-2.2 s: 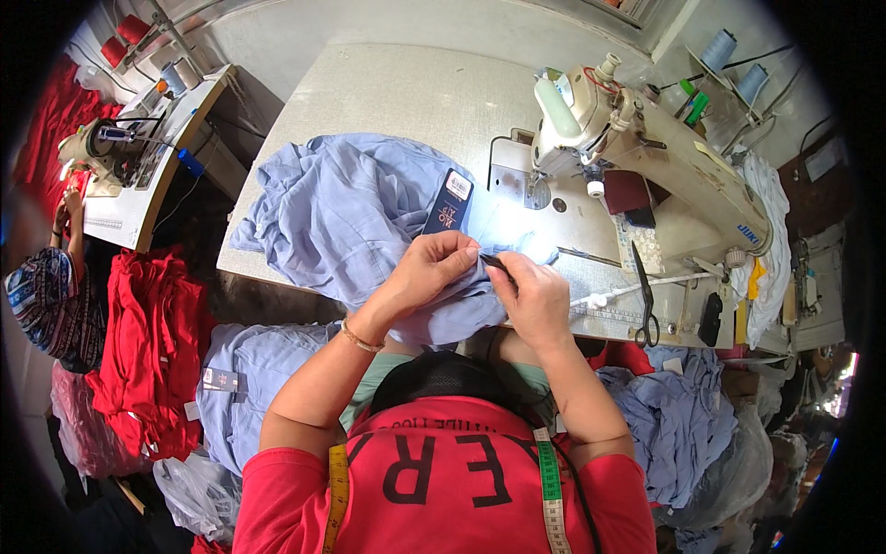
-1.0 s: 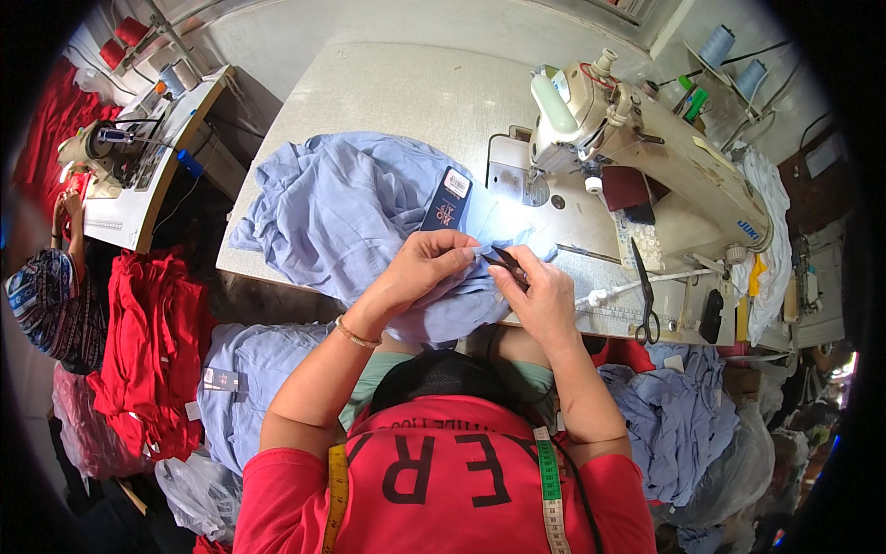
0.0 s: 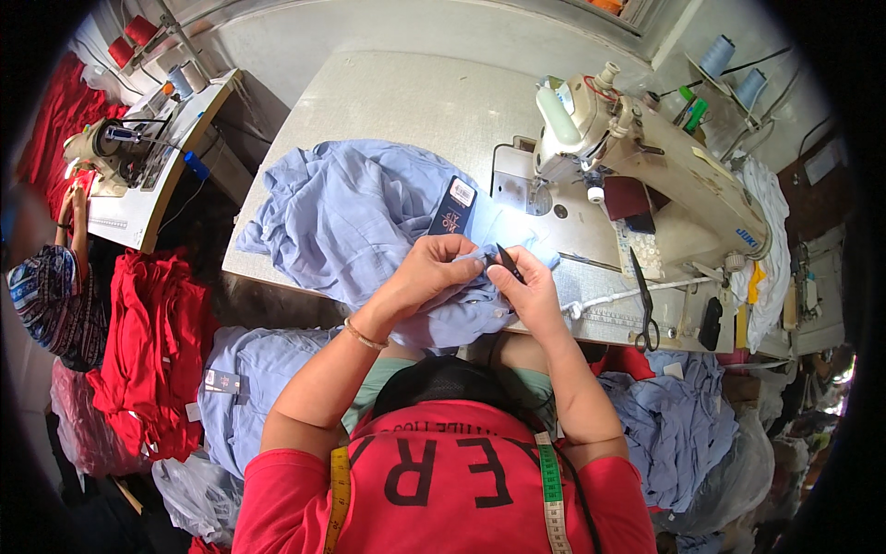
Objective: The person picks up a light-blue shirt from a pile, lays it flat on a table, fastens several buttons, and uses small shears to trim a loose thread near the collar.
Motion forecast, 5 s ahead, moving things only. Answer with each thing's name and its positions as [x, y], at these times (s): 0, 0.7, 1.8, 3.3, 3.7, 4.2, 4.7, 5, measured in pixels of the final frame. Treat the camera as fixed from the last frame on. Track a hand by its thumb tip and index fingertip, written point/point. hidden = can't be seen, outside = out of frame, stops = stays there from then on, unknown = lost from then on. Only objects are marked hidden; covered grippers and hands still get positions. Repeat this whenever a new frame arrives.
light-blue shirt with hang tag: [383, 234] [403, 236] [403, 235] [416, 237] [410, 234] [388, 236] stops
small black thread snips: [509, 265] [580, 258] [640, 311] [680, 282] [677, 287] [519, 275] [511, 273] [511, 273]
large black tailor scissors: [647, 306] [647, 306] [678, 300] [567, 217] stops
right hand: [490, 269]/[490, 265] [565, 263]/[577, 245] [645, 308]/[649, 280] [670, 287]/[679, 283] [661, 280]/[677, 270] [507, 284]/[516, 270] [500, 281]/[505, 269] unknown

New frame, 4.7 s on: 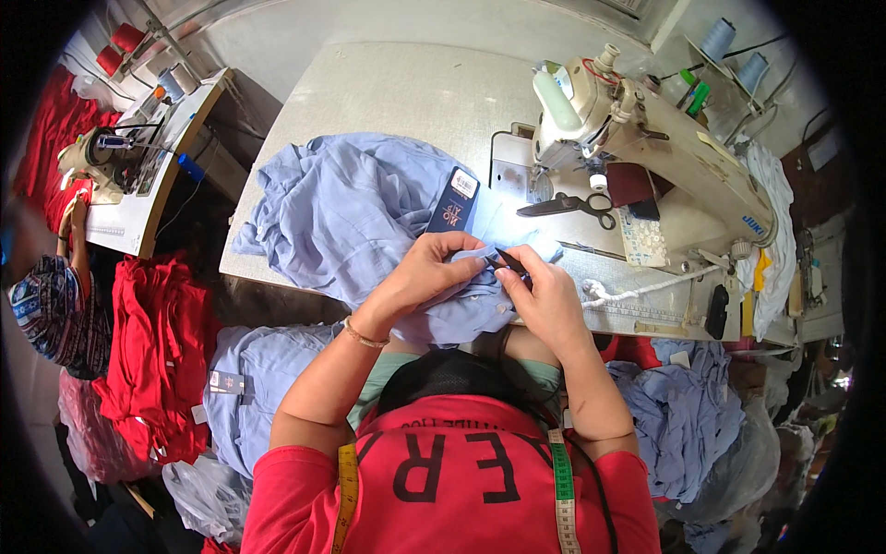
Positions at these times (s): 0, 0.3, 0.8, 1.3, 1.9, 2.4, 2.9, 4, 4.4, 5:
small black thread snips: [514, 265] [513, 264] [512, 264] [509, 262] [509, 264] [508, 263] hidden [503, 263] [494, 267] [517, 245]
left hand: [485, 264]/[489, 260] [483, 266]/[488, 263] [484, 263]/[489, 262] [479, 252]/[486, 261] [476, 248]/[477, 266] [476, 248]/[479, 262] [479, 246]/[476, 265] [477, 245]/[476, 262] [481, 250]/[481, 266] [478, 265]/[467, 253]

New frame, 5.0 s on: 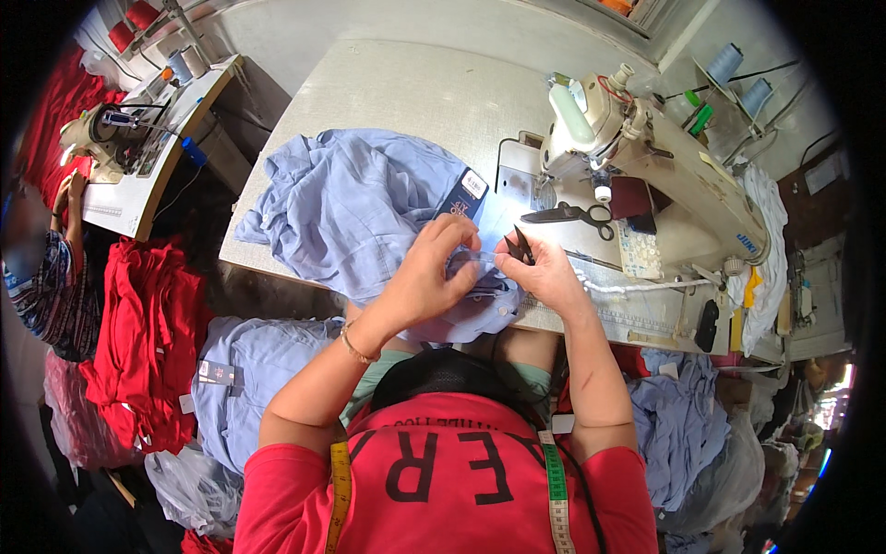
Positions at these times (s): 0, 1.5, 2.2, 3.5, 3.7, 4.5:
small black thread snips: [521, 249] [509, 285] [515, 279] [513, 279] [504, 279] [520, 272]
left hand: [483, 266]/[472, 254] [488, 267]/[491, 280] [490, 268]/[497, 276] [489, 274]/[493, 281] [487, 276]/[486, 288] [486, 273]/[488, 253]
right hand: [496, 260]/[498, 257] [510, 284]/[510, 269] [505, 286]/[515, 270] [507, 286]/[515, 272] [501, 288]/[507, 276] [505, 277]/[508, 257]

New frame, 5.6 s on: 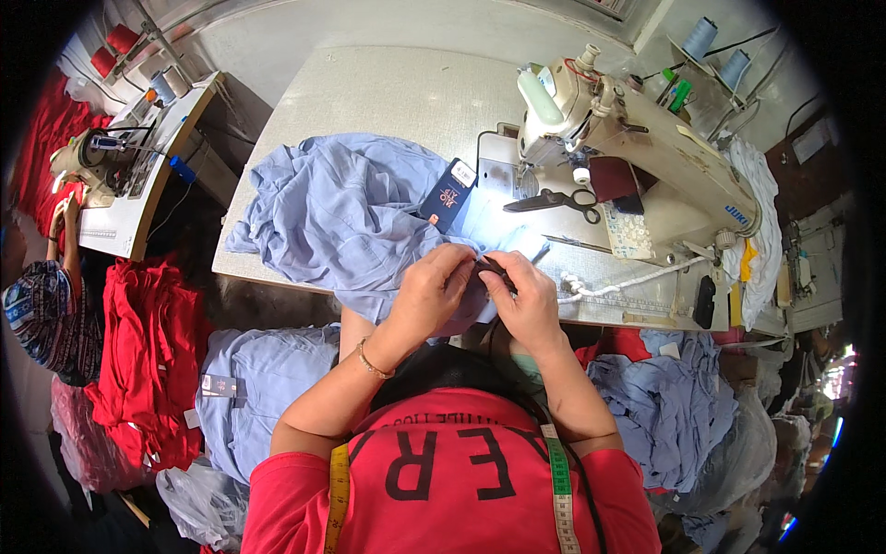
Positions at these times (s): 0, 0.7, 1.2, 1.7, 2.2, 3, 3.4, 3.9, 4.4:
small black thread snips: [496, 269] [606, 182] [608, 192] [510, 266] [501, 261] [513, 275] [512, 276] [530, 261] [514, 265]
maroon cloth piece: [613, 177] [610, 168] [615, 169] [639, 177] stops
left hand: [468, 264]/[469, 255] [469, 264]/[468, 257] [462, 252]/[466, 254] [481, 257]/[482, 254] [481, 259]/[479, 254] [486, 274]/[488, 264] [485, 277]/[486, 262] [482, 260]/[482, 253] [475, 261]/[469, 259]
right hand: [486, 276]/[490, 259] [599, 187]/[608, 170] [596, 193]/[610, 175] [498, 277]/[507, 259] [498, 272]/[510, 263] [501, 274]/[498, 254] [498, 271]/[499, 259] [511, 253]/[513, 258] [516, 257]/[512, 243]

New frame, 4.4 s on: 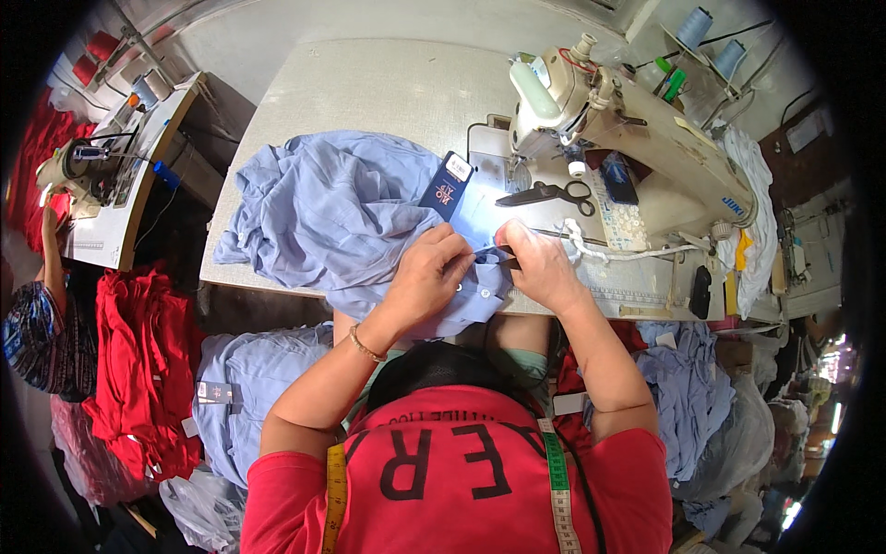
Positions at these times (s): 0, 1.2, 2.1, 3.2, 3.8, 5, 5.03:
small black thread snips: [509, 260] [509, 234] [494, 245] [492, 238] [531, 240] hidden hidden
left hand: [470, 258]/[464, 256] [459, 239]/[464, 241] [458, 241]/[464, 241] [460, 247]/[461, 249] [458, 240]/[455, 247] [457, 253]/[459, 258] [456, 252]/[458, 257]
right hand: [511, 252]/[507, 238] [486, 235]/[487, 220] [478, 252]/[482, 243] [471, 243]/[474, 232] [513, 218]/[513, 220] [472, 249]/[478, 247] [472, 246]/[479, 241]

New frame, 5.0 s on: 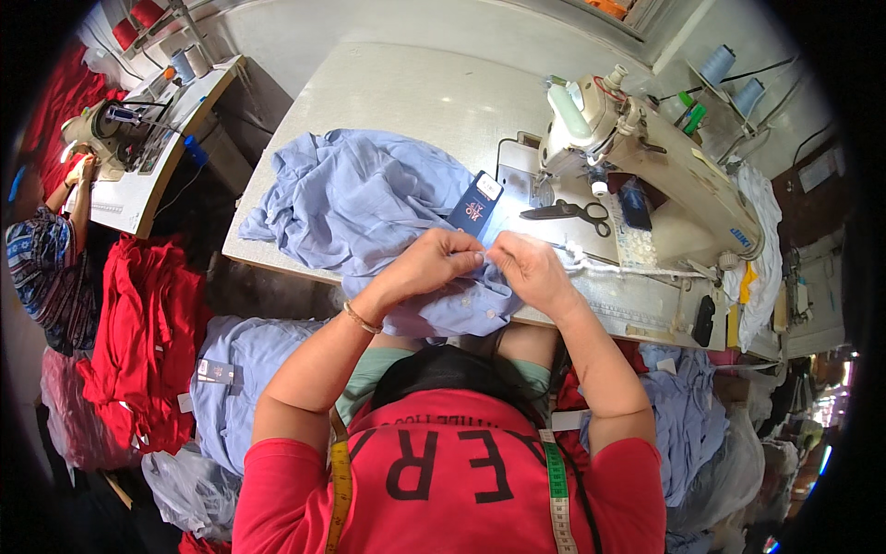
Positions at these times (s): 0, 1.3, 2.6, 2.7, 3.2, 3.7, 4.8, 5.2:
small black thread snips: hidden [515, 273] [510, 263] [525, 258] [502, 275] [515, 267] [531, 262] [512, 278]
right hand: [494, 253]/[501, 250] [502, 279]/[494, 267] [502, 261]/[503, 254] [510, 256]/[510, 248] [499, 269]/[502, 259] [496, 267]/[501, 256] [502, 259]/[512, 252] [495, 272]/[500, 260]

